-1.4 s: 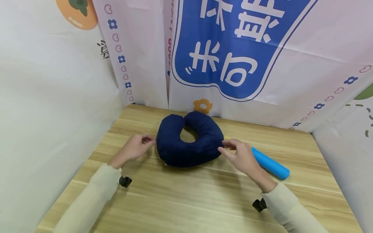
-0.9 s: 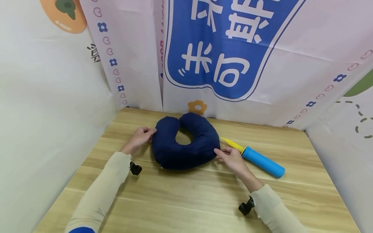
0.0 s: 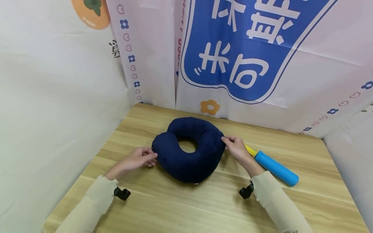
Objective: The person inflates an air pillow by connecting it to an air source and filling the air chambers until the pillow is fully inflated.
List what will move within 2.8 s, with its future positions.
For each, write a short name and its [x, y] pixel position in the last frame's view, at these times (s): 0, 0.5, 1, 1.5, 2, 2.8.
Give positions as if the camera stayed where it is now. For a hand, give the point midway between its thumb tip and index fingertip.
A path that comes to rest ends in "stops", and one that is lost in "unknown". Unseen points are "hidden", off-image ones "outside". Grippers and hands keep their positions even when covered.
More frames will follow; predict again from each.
left hand: [152, 154] [151, 134] [155, 147] [153, 146] [161, 127] unknown
right hand: [218, 137] [217, 160] [217, 146] [225, 144] [218, 177] unknown

